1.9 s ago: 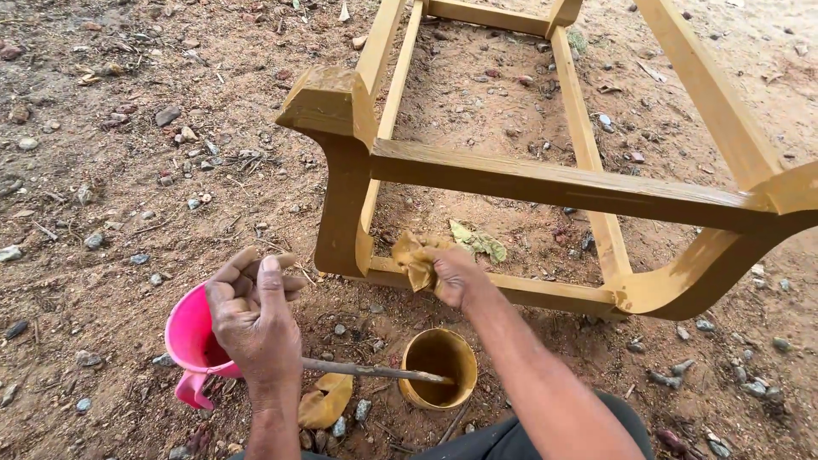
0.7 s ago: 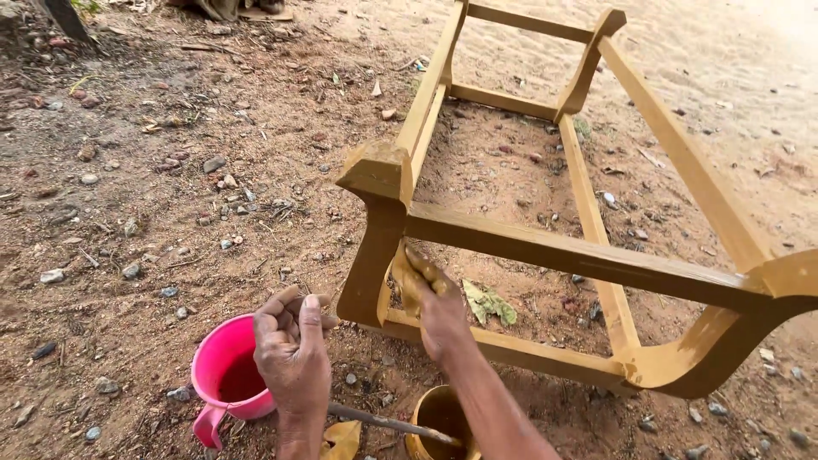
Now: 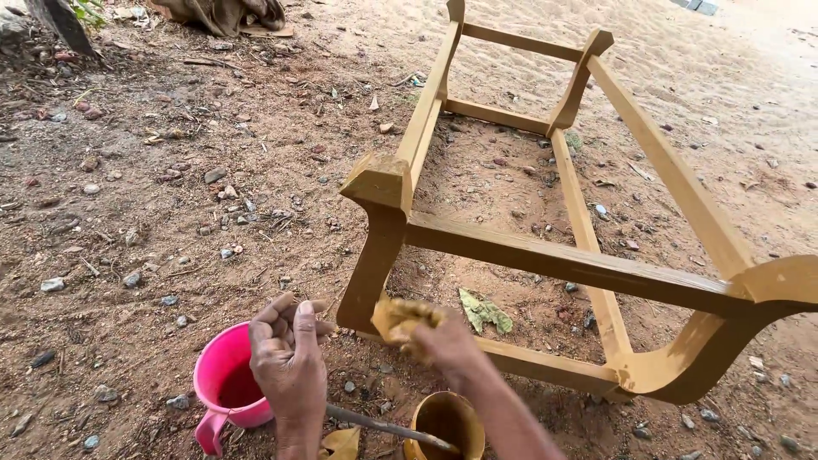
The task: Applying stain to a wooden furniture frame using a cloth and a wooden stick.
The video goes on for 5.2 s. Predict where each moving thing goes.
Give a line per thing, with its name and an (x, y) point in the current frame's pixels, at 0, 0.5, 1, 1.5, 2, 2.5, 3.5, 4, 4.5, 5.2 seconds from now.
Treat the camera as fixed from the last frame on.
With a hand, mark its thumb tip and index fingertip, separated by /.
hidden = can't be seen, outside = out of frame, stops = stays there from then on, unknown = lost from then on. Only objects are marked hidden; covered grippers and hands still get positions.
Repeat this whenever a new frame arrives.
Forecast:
yellow-brown stain-soaked cloth: (396, 321) (439, 200) (432, 196) (434, 115) (433, 202) (430, 222) (386, 163) (347, 178) (462, 182) (361, 158)
right hand: (399, 331)/(398, 305) (430, 196)/(432, 199) (415, 192)/(415, 195) (442, 96)/(433, 100) (432, 196)/(435, 190) (435, 209)/(433, 204) (401, 165)/(398, 143) (369, 231)/(342, 202) (489, 191)/(456, 201) (369, 161)/(360, 171)

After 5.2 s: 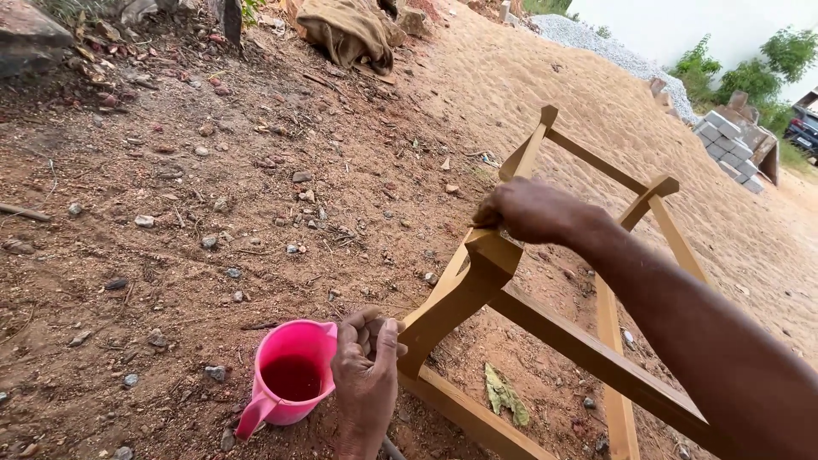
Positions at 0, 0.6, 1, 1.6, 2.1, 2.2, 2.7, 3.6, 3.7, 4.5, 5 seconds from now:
yellow-brown stain-soaked cloth: (486, 215) (484, 172) (476, 227) (457, 256) (436, 395) (432, 407) (406, 378) (520, 318) (528, 353) outside outside
left hand: (387, 324)/(380, 313) (385, 322)/(379, 314) (367, 317)/(362, 308) (344, 313)/(338, 303) (337, 311)/(332, 300) (334, 309)/(329, 299) (329, 310)/(325, 301) (325, 315)/(322, 306) (324, 315)/(320, 306) (374, 330)/(362, 319) (404, 357)/(388, 336)
right hand: (493, 220)/(479, 225) (499, 178)/(469, 169) (495, 240)/(479, 237) (490, 265)/(459, 265) (446, 393)/(434, 377) (438, 399)/(431, 391) (408, 372)/(403, 374) (532, 319)/(520, 298) (540, 353)/(521, 327) outside outside/(572, 459)

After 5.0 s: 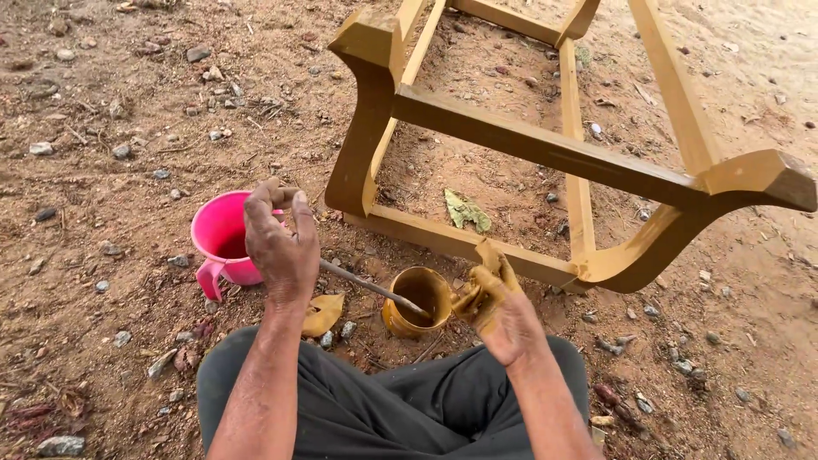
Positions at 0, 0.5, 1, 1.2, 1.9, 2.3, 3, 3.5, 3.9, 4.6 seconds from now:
yellow-brown stain-soaked cloth: (486, 279) (479, 285) (458, 274) (449, 278) (441, 247) (441, 265) (452, 255) (447, 258) (450, 264) (431, 286)
left hand: (300, 197)/(275, 181) (320, 204)/(306, 190) (352, 217)/(342, 204) (359, 222)/(354, 214) (425, 277)/(413, 269) (404, 263)/(398, 268) (431, 291)/(416, 276) (403, 268)/(399, 276) (423, 287)/(410, 287) (414, 272)/(414, 275)
right hand: (480, 274)/(486, 246) (492, 264)/(470, 250) (464, 258)/(447, 257) (450, 263)/(436, 266) (450, 252)/(438, 239) (456, 257)/(445, 245) (475, 256)/(461, 247) (470, 259)/(452, 252) (461, 271)/(460, 258) (454, 272)/(442, 269)

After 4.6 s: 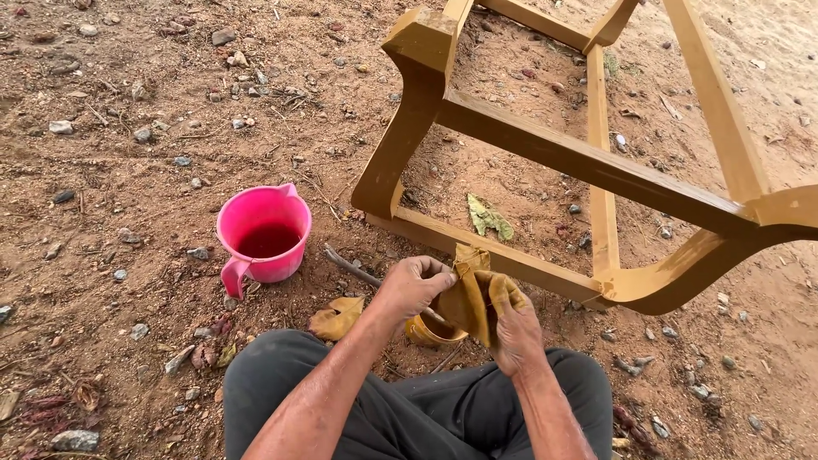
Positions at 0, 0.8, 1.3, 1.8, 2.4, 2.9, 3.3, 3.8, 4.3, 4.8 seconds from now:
yellow-brown stain-soaked cloth: (469, 294) (472, 269) (469, 267) (463, 262) (474, 254) (518, 269) (505, 272) (506, 276) stops
left hand: (452, 278)/(450, 280) (437, 255)/(431, 255) (450, 255)/(451, 247) (447, 255)/(443, 247) (450, 252)/(447, 243) (491, 292)/(488, 273) (490, 287)/(491, 266) (484, 287)/(490, 271) (495, 296)/(496, 285) (486, 296)/(491, 281)
right hand: (496, 282)/(480, 276) (513, 262)/(508, 251) (501, 252)/(503, 247) (494, 257)/(497, 247) (488, 268)/(494, 244) (545, 257)/(537, 241) (507, 261)/(491, 253) (506, 269)/(490, 261) (520, 274)/(505, 265) (533, 268)/(515, 259)

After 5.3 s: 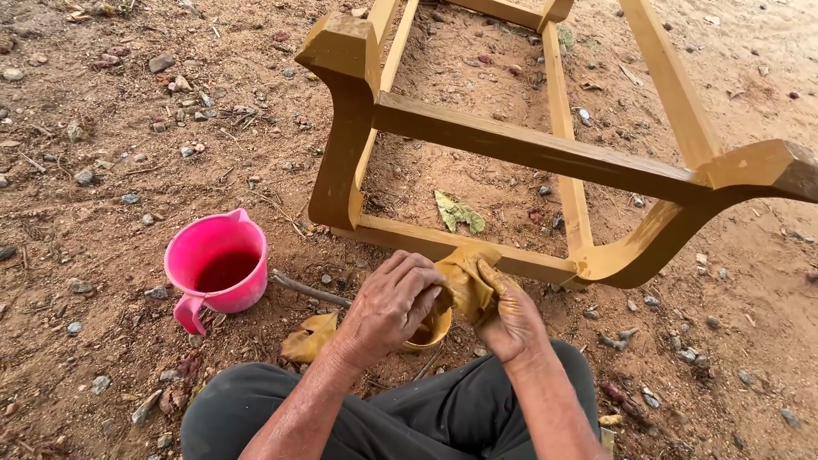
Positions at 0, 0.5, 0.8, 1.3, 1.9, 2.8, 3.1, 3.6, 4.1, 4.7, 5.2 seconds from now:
yellow-brown stain-soaked cloth: (468, 281) (466, 282) (467, 281) (470, 290) (455, 275) (447, 277) (444, 269) (427, 281) (412, 287) (430, 268) (441, 293)
left hand: (439, 291)/(438, 279) (438, 293)/(431, 260) (435, 296)/(436, 272) (439, 296)/(435, 283) (421, 279)/(426, 271) (417, 273)/(412, 273) (409, 265)/(407, 269) (405, 268)/(405, 271) (380, 259)/(381, 266) (446, 323)/(448, 306) (409, 268)/(414, 248)
right hand: (488, 265)/(478, 259) (491, 266)/(472, 262) (496, 269)/(476, 265) (492, 275)/(469, 271) (490, 261)/(462, 256) (496, 279)/(447, 259) (460, 290)/(440, 258) (448, 280)/(447, 274) (447, 286)/(443, 285) (478, 271)/(446, 269) (452, 293)/(461, 253)

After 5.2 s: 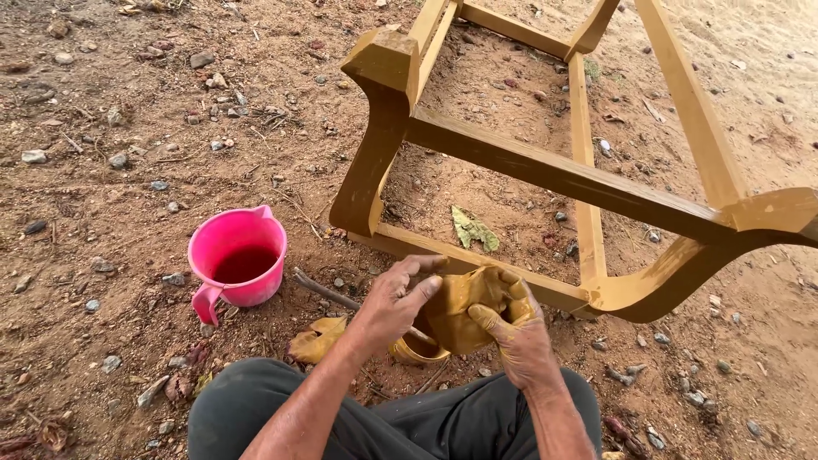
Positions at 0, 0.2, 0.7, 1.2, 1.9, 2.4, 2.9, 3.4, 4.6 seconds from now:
yellow-brown stain-soaked cloth: (464, 308) (462, 311) (463, 308) (468, 310) (469, 306) (451, 316) (445, 314) (468, 293) (469, 295)
left hand: (435, 281)/(440, 261) (431, 286)/(440, 275) (436, 294)/(438, 286) (442, 311)/(447, 293) (441, 299)/(432, 297) (433, 287)/(426, 288) (425, 273)/(416, 257) (437, 292)/(424, 265) (436, 285)/(429, 262)
right hand: (475, 309)/(486, 270) (470, 314)/(486, 273) (480, 311)/(482, 292) (481, 308)/(485, 300) (479, 295)/(478, 288) (471, 304)/(465, 287) (483, 308)/(467, 283) (500, 292)/(499, 268) (502, 289)/(504, 277)

